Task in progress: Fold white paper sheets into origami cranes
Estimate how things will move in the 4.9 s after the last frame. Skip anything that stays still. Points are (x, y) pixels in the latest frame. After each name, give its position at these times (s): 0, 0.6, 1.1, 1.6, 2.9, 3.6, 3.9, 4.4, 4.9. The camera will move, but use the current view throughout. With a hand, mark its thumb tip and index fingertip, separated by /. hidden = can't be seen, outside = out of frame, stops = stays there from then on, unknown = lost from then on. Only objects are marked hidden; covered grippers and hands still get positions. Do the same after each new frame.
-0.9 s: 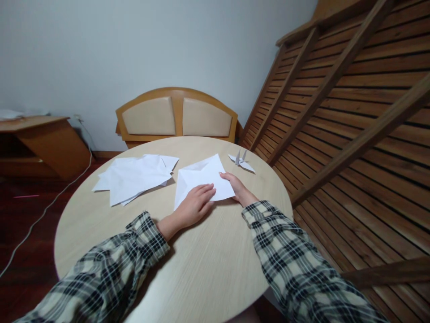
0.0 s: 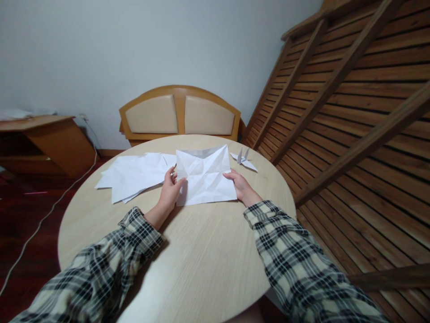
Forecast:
creased white paper sheet: (204, 177) (204, 179) (201, 177) (202, 177) (196, 169) (187, 174) (184, 175) (186, 179) (193, 188)
left hand: (184, 178)/(176, 166) (186, 181)/(186, 179) (185, 180)/(188, 175) (184, 179)/(186, 175) (167, 163)/(182, 168) (184, 174)/(187, 177) (184, 174)/(185, 174) (188, 179)/(189, 176) (193, 188)/(194, 183)
right hand: (223, 176)/(220, 170) (223, 178)/(220, 173) (221, 175)/(217, 172) (219, 175)/(217, 171) (223, 172)/(224, 169) (213, 181)/(206, 180) (209, 188)/(198, 183) (206, 177)/(205, 178) (201, 183)/(204, 194)

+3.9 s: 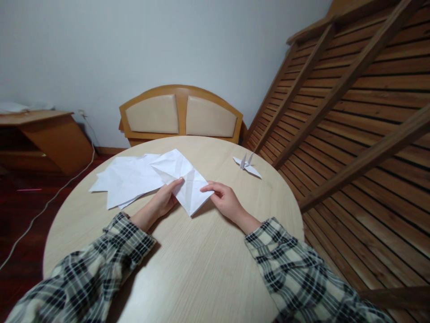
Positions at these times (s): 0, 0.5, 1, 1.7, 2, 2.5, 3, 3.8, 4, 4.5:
creased white paper sheet: (185, 180) (187, 185) (194, 195) (195, 199) (196, 202) (195, 207) (196, 210) (195, 215) stops
left hand: (186, 180)/(187, 179) (189, 186)/(190, 182) (195, 196)/(196, 190) (196, 194)/(197, 197) stops
right hand: (212, 196)/(201, 191) (209, 184)/(208, 185) (204, 190)/(206, 202) (203, 191)/(208, 201) (203, 192)/(204, 200) (202, 193)/(202, 200) (202, 192)/(202, 198) (205, 188)/(203, 197) (206, 187)/(206, 196) (211, 182)/(218, 194)

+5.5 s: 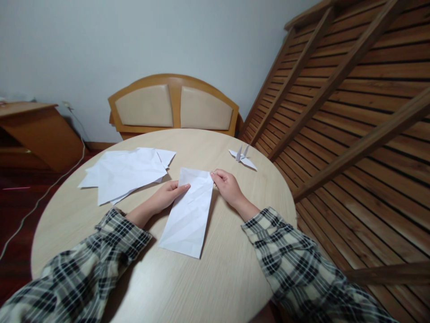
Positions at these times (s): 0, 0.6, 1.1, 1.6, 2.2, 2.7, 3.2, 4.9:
creased white paper sheet: (189, 210) (191, 209) (194, 190) (188, 176) (181, 169) (182, 168) (183, 166) (198, 169)
right hand: (210, 173)/(217, 184) (213, 170)/(215, 178) (215, 166)/(215, 177) (199, 183)/(205, 193) (200, 183)/(203, 195) (202, 179)/(209, 193) (199, 184)/(202, 192) (213, 168)/(216, 179)

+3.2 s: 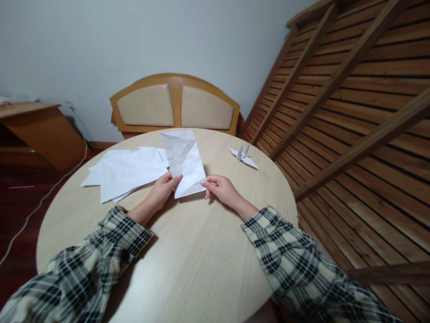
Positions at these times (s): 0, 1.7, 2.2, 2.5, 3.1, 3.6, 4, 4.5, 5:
creased white paper sheet: (185, 164) (200, 167) (195, 163) (192, 162) (178, 166) stops
right hand: (200, 182)/(204, 191) (215, 166)/(217, 177) (209, 170)/(208, 178) (213, 167)/(211, 174) (204, 176)/(203, 182) (203, 177)/(203, 179) (206, 175)/(204, 176) (213, 176)/(213, 158) (210, 179)/(204, 174)

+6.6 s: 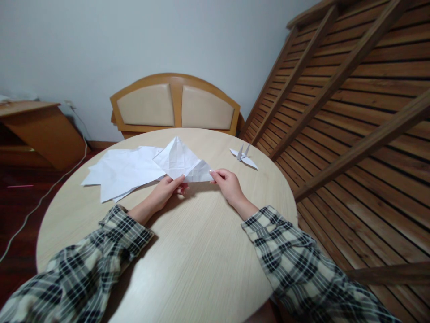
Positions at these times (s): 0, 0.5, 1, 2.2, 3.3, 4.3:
creased white paper sheet: (182, 163) (181, 164) (182, 165) (192, 175) (189, 171) (184, 167)
left hand: (186, 175)/(187, 187) (187, 177)/(187, 187) (187, 178)/(186, 189) (192, 187)/(188, 196) (191, 184)/(187, 194) (191, 184)/(185, 189)
right hand: (209, 171)/(211, 179) (207, 175)/(212, 175) (206, 177)/(209, 169) (202, 180)/(206, 184) (201, 182)/(202, 183) (198, 191)/(198, 184)

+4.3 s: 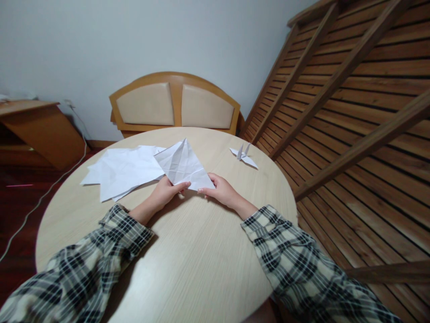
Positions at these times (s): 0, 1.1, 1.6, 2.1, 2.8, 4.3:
creased white paper sheet: (184, 167) (177, 163) (179, 163) (182, 162) (195, 170) (193, 171)
left hand: (191, 184)/(185, 189) (187, 177)/(182, 190) (187, 178)/(182, 190) (186, 178)/(185, 187) (187, 178)/(184, 165) (185, 172)/(187, 173)
right hand: (197, 191)/(198, 183) (209, 172)/(210, 175) (213, 168)/(213, 173) (220, 166)/(215, 167) (216, 167)/(213, 165) (206, 174)/(209, 180)

